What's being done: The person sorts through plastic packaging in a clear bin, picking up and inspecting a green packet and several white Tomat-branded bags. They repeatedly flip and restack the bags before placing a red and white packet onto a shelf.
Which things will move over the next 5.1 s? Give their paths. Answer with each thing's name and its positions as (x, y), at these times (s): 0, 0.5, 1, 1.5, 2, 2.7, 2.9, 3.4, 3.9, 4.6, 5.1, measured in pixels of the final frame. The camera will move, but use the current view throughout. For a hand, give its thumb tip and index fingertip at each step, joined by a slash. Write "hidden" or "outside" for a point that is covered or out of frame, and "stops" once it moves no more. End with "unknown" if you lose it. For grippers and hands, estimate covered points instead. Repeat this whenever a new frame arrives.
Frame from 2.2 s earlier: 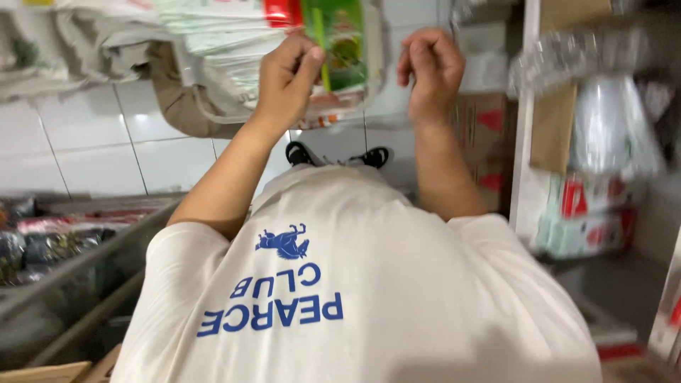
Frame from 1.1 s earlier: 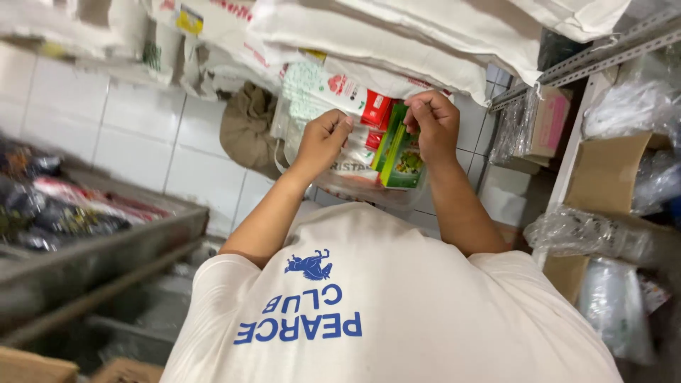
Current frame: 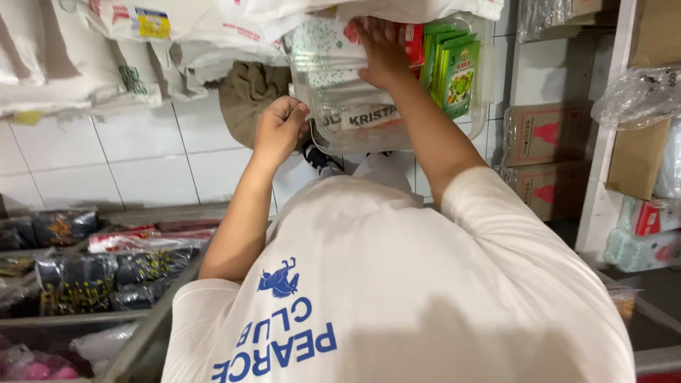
white and red Tomat bag pack: (349, 40) (346, 43) (302, 66) (338, 70) (449, 25) (440, 52) (408, 49) (338, 51) (429, 52) (552, 81) outside
left hand: (304, 107)/(306, 115) (317, 107)/(316, 105) (255, 71)/(328, 42) (300, 52)/(343, 50) (462, 150)/(470, 75) (417, 47)/outside (427, 96)/outside (307, 43)/outside (480, 156)/(503, 86) (564, 88)/(560, 60) outside
right hand: (360, 68)/(356, 24) (357, 58)/(350, 41) (302, 162)/(283, 108) (350, 78)/outside (521, 51)/outside (505, 66)/(421, 16) (462, 55)/outside (367, 111)/(396, 23) (462, 61)/(423, 3) (562, 115)/(632, 69) outside

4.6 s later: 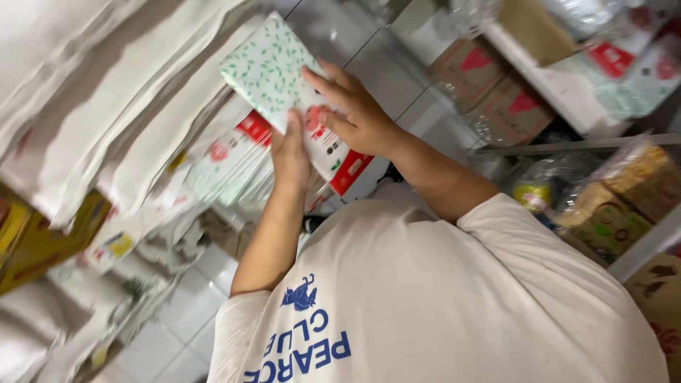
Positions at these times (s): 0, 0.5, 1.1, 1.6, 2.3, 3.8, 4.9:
white and red Tomat bag pack: (298, 104) outside outside outside outside hidden hidden
left hand: (291, 111)/(293, 88) outside outside outside outside (246, 138)/(262, 151) (178, 250)/(199, 250)
right hand: (322, 118)/(311, 68) (512, 62)/(505, 35) outside outside outside (393, 49)/(385, 52) (259, 162)/(230, 142)

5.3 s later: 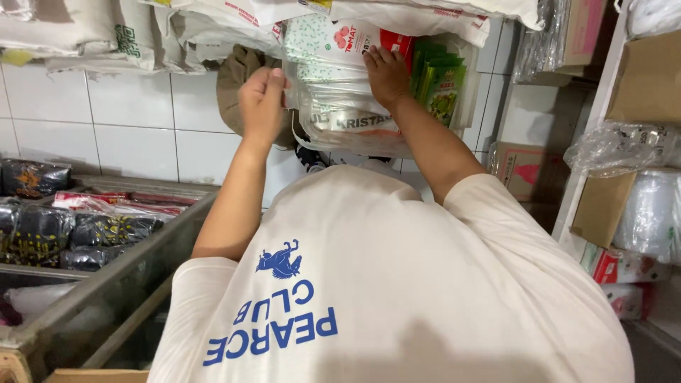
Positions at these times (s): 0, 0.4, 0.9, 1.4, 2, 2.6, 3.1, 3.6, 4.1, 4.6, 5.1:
white and red Tomat bag pack: (347, 41) (264, 67) (276, 77) (304, 87) (372, 62) (366, 56) (385, 39) (361, 40) (509, 95) outside outside
left hand: (277, 72)/(286, 89) (241, 63)/(283, 45) (204, 66)/(277, 24) (260, 77)/(320, 49) (380, 145)/(373, 54) (400, 105)/(396, 19) (364, 21)/outside (328, 30)/(353, 4) (498, 43)/(514, 14) outside outside
right hand: (370, 65)/(366, 51) (306, 120)/(299, 104) (280, 123)/(275, 48) unknown

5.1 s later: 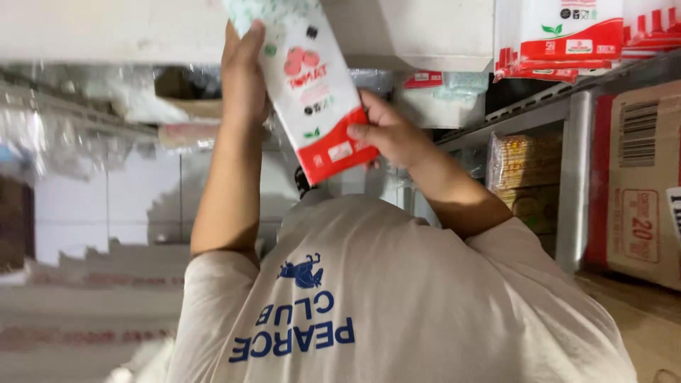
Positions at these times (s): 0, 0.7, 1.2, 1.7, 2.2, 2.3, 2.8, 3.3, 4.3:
white and red Tomat bag pack: (304, 72) outside outside outside hidden hidden hidden hidden hidden
left hand: (256, 29)/(258, 3) outside outside outside (232, 168)/(252, 175) (228, 213)/(247, 214) outside outside outside
right hand: (348, 128)/(337, 101) outside outside outside (289, 99)/(293, 114) (272, 143)/(279, 153) (217, 367)/(230, 364) outside outside

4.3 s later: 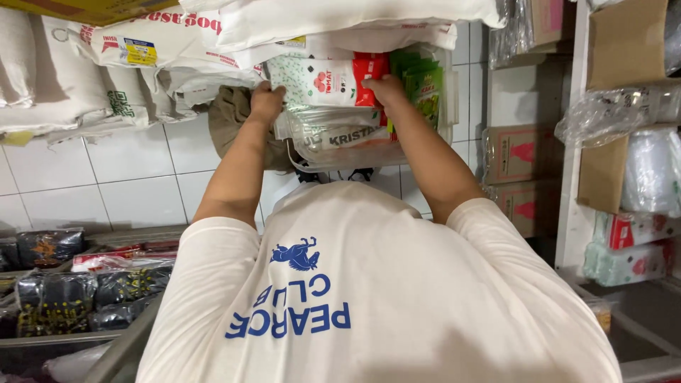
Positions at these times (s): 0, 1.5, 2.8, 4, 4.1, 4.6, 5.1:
white and red Tomat bag pack: (326, 81) (282, 106) (392, 93) (388, 102) (387, 114) (355, 92) (479, 114)
left hand: (285, 87)/(281, 86) (200, 128)/(289, 56) (418, 193)/(414, 108) (388, 113)/(355, 43) (388, 128)/(369, 62) (330, 9)/outside (492, 31)/(511, 15)
right hand: (358, 78)/(361, 79) (319, 150)/(335, 62) (423, 132)/(370, 62) (424, 126)/(367, 82) (399, 127)/(372, 69) (372, 172)/(379, 121) (486, 210)/(484, 161)

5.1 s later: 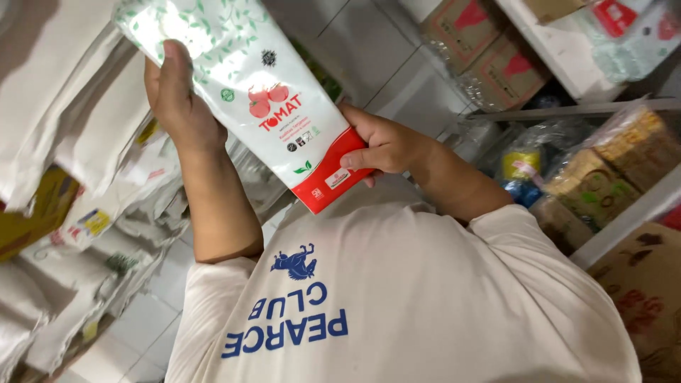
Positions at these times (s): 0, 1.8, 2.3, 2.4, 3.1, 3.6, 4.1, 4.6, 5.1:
white and red Tomat bag pack: (261, 98) outside outside outside hidden hidden hidden hidden hidden
right hand: (346, 163)/(320, 120) outside outside outside outside outside (251, 140)/(238, 134) (238, 136)/(209, 124) (246, 146)/(194, 127)

